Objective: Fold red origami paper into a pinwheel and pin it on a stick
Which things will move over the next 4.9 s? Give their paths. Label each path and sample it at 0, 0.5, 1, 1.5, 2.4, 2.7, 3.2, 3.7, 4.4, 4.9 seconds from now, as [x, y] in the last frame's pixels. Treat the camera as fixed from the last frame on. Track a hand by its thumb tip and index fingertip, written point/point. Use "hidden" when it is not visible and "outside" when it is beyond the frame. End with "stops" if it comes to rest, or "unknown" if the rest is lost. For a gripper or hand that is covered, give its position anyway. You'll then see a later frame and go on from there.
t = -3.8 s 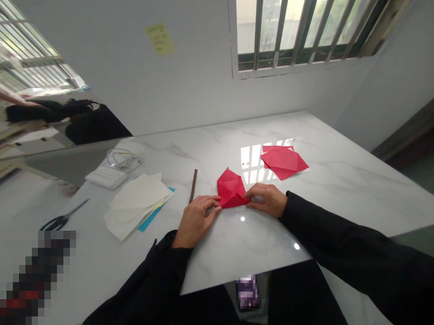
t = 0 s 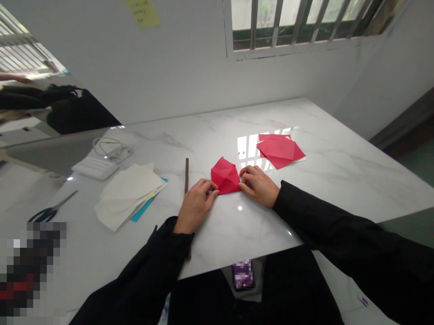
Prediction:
left hand: [217, 191]/[217, 192] [217, 190]/[217, 192] [216, 190]/[217, 192] [215, 189]/[215, 193] [216, 189]/[219, 183] [218, 188]/[217, 187] [216, 189]/[215, 192] [216, 189]/[221, 186] stops
right hand: [239, 184]/[244, 189] [237, 188]/[244, 189] [236, 188]/[232, 185] [239, 192]/[239, 191] [234, 186]/[226, 178] [234, 188]/[231, 183] [232, 189]/[227, 187] [232, 191]/[224, 186] [232, 187]/[226, 186] [236, 184]/[226, 186]

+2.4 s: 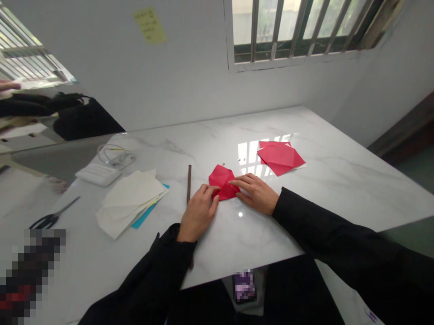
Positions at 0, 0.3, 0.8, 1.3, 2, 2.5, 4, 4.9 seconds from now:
left hand: [218, 195]/[221, 189] [220, 195]/[219, 193] [218, 195]/[217, 199] [218, 195]/[223, 193] [217, 196]/[222, 196] [212, 201]/[221, 195] [213, 202]/[221, 194] [230, 216]/[230, 197]
right hand: [236, 193]/[228, 184] [236, 194]/[233, 190] [234, 196]/[229, 194] [234, 197]/[226, 193] [234, 194]/[228, 192] stops

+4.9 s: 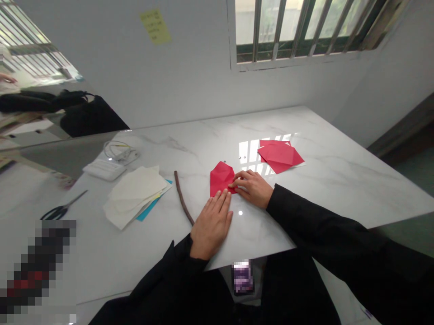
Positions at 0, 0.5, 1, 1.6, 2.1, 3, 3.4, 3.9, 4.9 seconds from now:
folded red origami paper: [222, 180] [222, 179] [224, 179] [226, 174] [226, 169] [228, 179] [233, 194] [230, 190] [238, 172]
left hand: [230, 212]/[230, 194] [229, 214]/[218, 194] [220, 188]/[213, 184] [225, 180]/[218, 172] [223, 176]/[216, 169] [222, 179]/[217, 168] [227, 192]/[227, 171] [227, 181]/[217, 160] [230, 183]/[232, 178]
right hand: [234, 189]/[230, 188] [234, 189]/[231, 188] [234, 189]/[230, 187] [235, 188]/[229, 185] [233, 172]/[234, 163] unknown

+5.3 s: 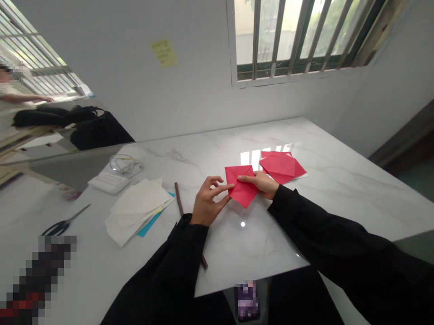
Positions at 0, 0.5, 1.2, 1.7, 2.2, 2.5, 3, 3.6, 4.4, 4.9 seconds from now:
folded red origami paper: [241, 184] [241, 205] [237, 207] [234, 203] [235, 200] [233, 199] [232, 199] [232, 199] [231, 196] [231, 195]
left hand: [232, 194]/[233, 186] [230, 209]/[237, 205] [228, 220]/[232, 220] [225, 217]/[227, 217] [226, 216]/[226, 215] [226, 214]/[224, 218] [225, 211]/[224, 216] [223, 214]/[223, 217] [225, 210]/[225, 197] [230, 202]/[230, 197]
right hand: [235, 178]/[236, 179] [237, 196]/[240, 191] [255, 218]/[243, 212] [248, 219]/[247, 212] [248, 212]/[248, 213] [249, 212]/[249, 211] [249, 209]/[249, 209] [249, 207]/[249, 209] [245, 202]/[248, 205] [244, 198]/[249, 202]

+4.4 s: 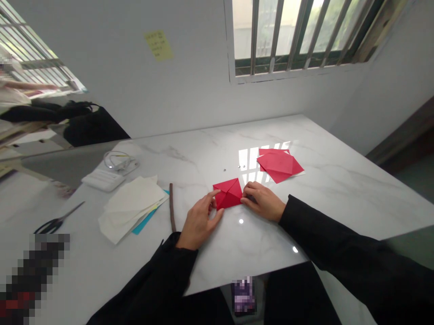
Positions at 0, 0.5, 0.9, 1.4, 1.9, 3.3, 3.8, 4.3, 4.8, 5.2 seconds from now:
left hand: [222, 208]/[222, 195] [227, 200]/[227, 195] [224, 199]/[226, 193] [221, 200]/[225, 196] [220, 205]/[217, 185] [228, 221]/[226, 206] [228, 202]/[229, 188] stops
right hand: [242, 199]/[245, 202] [241, 196]/[246, 199] [239, 197]/[236, 194] [240, 200]/[235, 200] [241, 199]/[235, 200] [241, 199]/[236, 200] [242, 198]/[237, 200] [240, 199]/[238, 201] [241, 196]/[240, 198] [243, 196]/[243, 197]

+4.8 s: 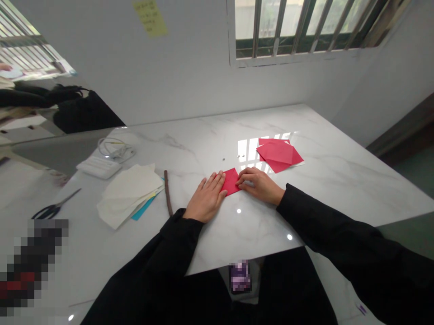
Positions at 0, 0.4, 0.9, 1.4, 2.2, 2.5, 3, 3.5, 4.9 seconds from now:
left hand: [226, 191]/[226, 175] [225, 191]/[225, 175] [225, 191]/[225, 175] [224, 191]/[225, 176] [225, 192]/[226, 176] [225, 192]/[223, 175] [225, 193]/[222, 176] [224, 193]/[221, 176] [223, 188]/[212, 166]
right hand: [239, 186]/[237, 187] [241, 185]/[240, 186] [244, 183]/[246, 184] [241, 184]/[240, 179] [231, 211]/[224, 184] [234, 211]/[228, 182] [232, 192]/[225, 172] [235, 187]/[227, 172] [227, 173]/[227, 169]

